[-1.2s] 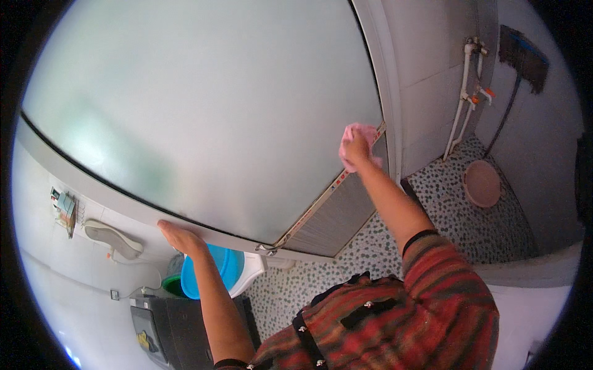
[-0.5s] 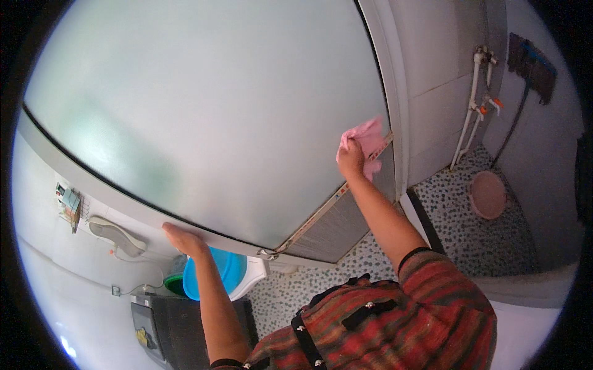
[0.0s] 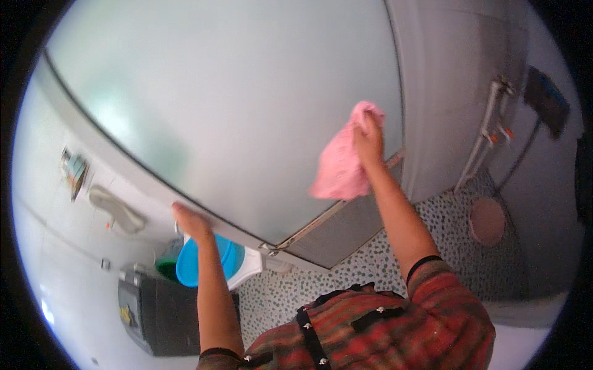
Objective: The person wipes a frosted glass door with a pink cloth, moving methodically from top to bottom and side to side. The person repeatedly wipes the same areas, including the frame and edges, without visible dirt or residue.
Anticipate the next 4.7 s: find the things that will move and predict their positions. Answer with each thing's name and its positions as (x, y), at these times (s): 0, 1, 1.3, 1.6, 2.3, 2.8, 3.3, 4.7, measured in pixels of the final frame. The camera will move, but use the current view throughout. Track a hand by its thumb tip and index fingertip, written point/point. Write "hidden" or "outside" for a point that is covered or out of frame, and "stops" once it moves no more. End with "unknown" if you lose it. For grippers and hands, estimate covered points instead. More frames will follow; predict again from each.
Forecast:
pink cloth: (345, 162) (254, 209) (265, 234) (288, 235) (284, 255) (256, 249) (260, 240) (310, 244)
frosted glass door: (259, 125) (258, 135) (254, 147) (252, 162) (270, 167) (263, 161) (272, 142) (307, 183)
left hand: (176, 206)/(183, 200) (183, 200)/(193, 198) (182, 200)/(193, 198) (184, 203)/(195, 200) (198, 201)/(227, 198) (227, 212)/(252, 209) (237, 227)/(248, 221) (270, 249)/(263, 244)
right hand: (357, 125)/(361, 112) (253, 215)/(243, 211) (256, 226)/(249, 221) (287, 225)/(279, 219) (286, 248)/(281, 240) (262, 251)/(256, 237) (263, 251)/(258, 239) (307, 261)/(305, 256)

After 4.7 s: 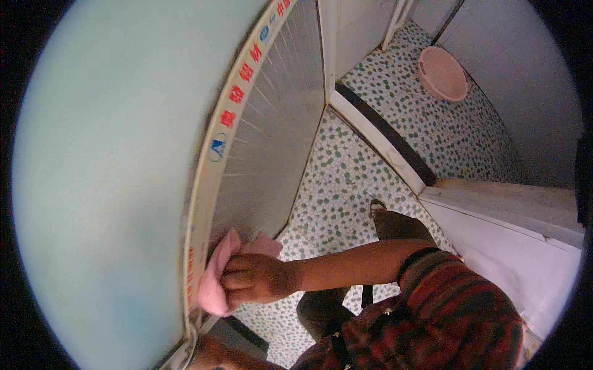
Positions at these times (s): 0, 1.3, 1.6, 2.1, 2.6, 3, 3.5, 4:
pink cloth: (221, 266) (279, 41) (202, 250) (276, 78) (229, 180) (239, 189) (296, 60) (245, 201)
frosted glass door: (148, 148) (109, 134) (101, 136) (97, 140) (95, 131) (89, 116) (95, 133) (94, 104)
left hand: (175, 317)/(164, 307) (129, 328)/(120, 306) (125, 321)/(115, 297) (127, 326)/(117, 301) (119, 318)/(112, 297) (120, 321)/(112, 296) (124, 329)/(113, 304) (119, 320)/(115, 298)
right hand: (242, 302)/(230, 300) (273, 20)/(274, 9) (209, 274)/(194, 267) (282, 48)/(283, 34) (225, 205)/(218, 199) (250, 209)/(233, 198) (294, 46)/(297, 37) (256, 221)/(239, 212)

